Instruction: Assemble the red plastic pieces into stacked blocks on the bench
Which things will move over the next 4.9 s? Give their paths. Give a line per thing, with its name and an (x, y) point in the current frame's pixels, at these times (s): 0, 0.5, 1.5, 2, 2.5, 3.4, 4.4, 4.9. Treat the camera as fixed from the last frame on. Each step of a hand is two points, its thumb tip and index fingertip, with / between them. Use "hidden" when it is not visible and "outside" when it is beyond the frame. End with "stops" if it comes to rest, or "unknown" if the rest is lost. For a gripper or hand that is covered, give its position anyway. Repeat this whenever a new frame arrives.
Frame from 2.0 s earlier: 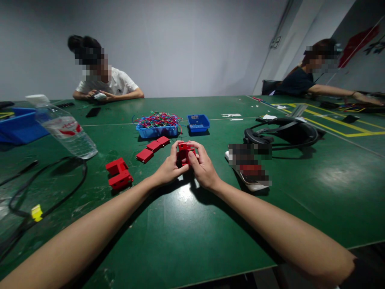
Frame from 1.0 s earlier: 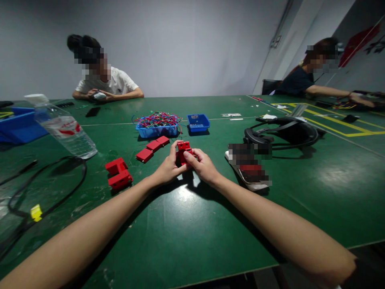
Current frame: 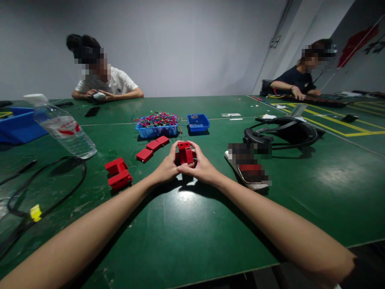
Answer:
red notched plastic block: (185, 154) (182, 157) (183, 158) (184, 158) (183, 158) (181, 159) (176, 152) (178, 155)
flat red plastic plate: (144, 155) (144, 155) (144, 155) (143, 155) hidden hidden (193, 157) (195, 151)
left hand: (192, 165)/(184, 141) (186, 153)/(185, 145) (172, 150)/(168, 136) (178, 157)/(166, 141) (173, 159)/(178, 142) (178, 151)/(179, 139) (188, 161)/(173, 141) (189, 169)/(177, 142)
right hand: (178, 168)/(186, 142) (179, 178)/(185, 139) (181, 172)/(186, 142) stops

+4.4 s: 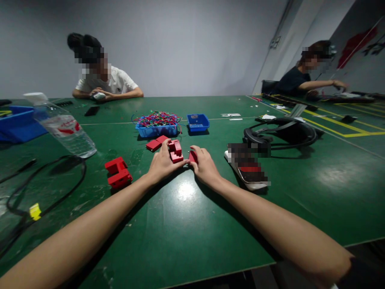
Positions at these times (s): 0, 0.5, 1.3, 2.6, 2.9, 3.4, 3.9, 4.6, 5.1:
flat red plastic plate: (193, 157) (194, 150) (196, 152) (192, 157) (194, 152) (196, 149) (194, 151) (194, 147) (198, 148)
left hand: (188, 161)/(173, 140) (189, 169)/(177, 142) stops
right hand: (192, 161)/(189, 148) (192, 156)/(195, 142) (191, 156)/(198, 143) (193, 151)/(193, 153) (195, 148)/(195, 150) (200, 144)/(196, 151) (197, 147)/(198, 144) (200, 141)/(197, 150) (207, 139)/(196, 150)

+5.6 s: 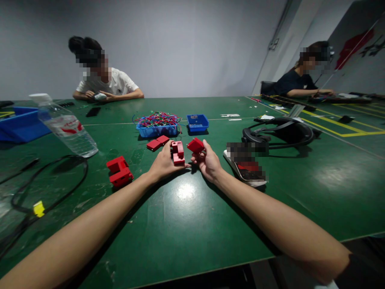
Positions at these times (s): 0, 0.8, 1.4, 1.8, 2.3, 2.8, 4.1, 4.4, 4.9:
flat red plastic plate: (196, 146) (201, 143) (198, 147) (201, 146) (204, 150) (198, 151) (178, 161) (181, 159) (180, 158)
left hand: (189, 167)/(177, 142) (190, 167)/(176, 142) (190, 167)/(177, 142) (189, 168)/(176, 142) (189, 168)/(176, 142) (189, 168)/(176, 142) (188, 174)/(182, 142) stops
right hand: (203, 139)/(196, 146) (197, 147)/(204, 142) (198, 153)/(196, 145) (194, 150)/(199, 144) (197, 151)/(207, 142) (191, 155)/(199, 142) (174, 172)/(172, 152) (176, 167)/(177, 148) (181, 166)/(178, 149)

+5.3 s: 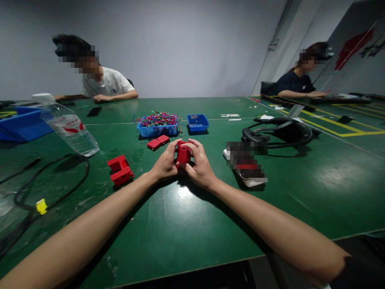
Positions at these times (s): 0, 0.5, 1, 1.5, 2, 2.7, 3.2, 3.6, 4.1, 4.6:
left hand: (184, 166)/(183, 140) (184, 167)/(183, 141) (183, 167)/(185, 140) (183, 167)/(186, 141) (184, 165)/(186, 142) (186, 167)/(185, 144) (187, 173)/(187, 146) (186, 177)/(188, 144) (184, 166)/(186, 144) (183, 166)/(185, 145)
right hand: (182, 162)/(181, 146) (179, 163)/(182, 146) (182, 163)/(181, 145) (179, 162)/(182, 146) (183, 159)/(186, 136) (180, 161)/(182, 143) (175, 176)/(183, 141) (178, 170)/(185, 143) (180, 169)/(186, 147) (179, 171)/(185, 148)

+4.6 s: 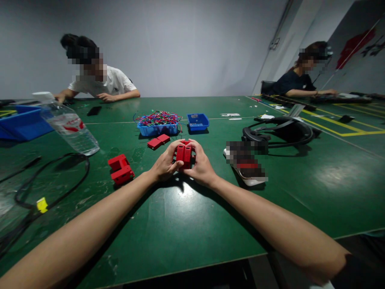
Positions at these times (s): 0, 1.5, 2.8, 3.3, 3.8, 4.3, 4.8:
left hand: (183, 164)/(185, 143) (182, 151)/(186, 146) (183, 149)/(185, 147) (187, 149)/(186, 148) stops

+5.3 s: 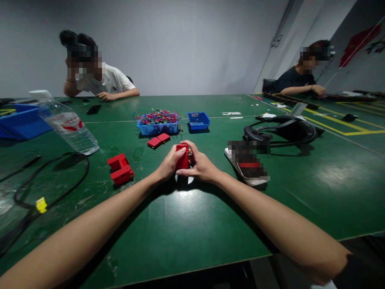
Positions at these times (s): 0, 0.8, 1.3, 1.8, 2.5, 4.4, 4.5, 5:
red notched plastic block: (183, 157) (193, 149) (202, 145) (206, 144) (208, 141) (217, 138) stops
flat red plastic plate: (180, 155) (193, 145) (204, 140) (207, 139) (209, 136) (218, 133) stops
red H-shaped plastic block: (120, 169) (120, 169) (120, 169) (120, 169) (120, 169) (120, 169) (122, 171) (130, 164)
left hand: (186, 148)/(187, 148) (191, 155)/(194, 153) (192, 157)/(192, 151) (182, 157)/(187, 155) (190, 161)/(191, 155) (133, 137)/(124, 151) (140, 140)/(134, 153) (134, 160)/(140, 155)
right hand: (177, 174)/(179, 144) (186, 160)/(197, 140) (196, 151)/(209, 133) (184, 166)/(177, 160) (190, 160)/(189, 155) stops

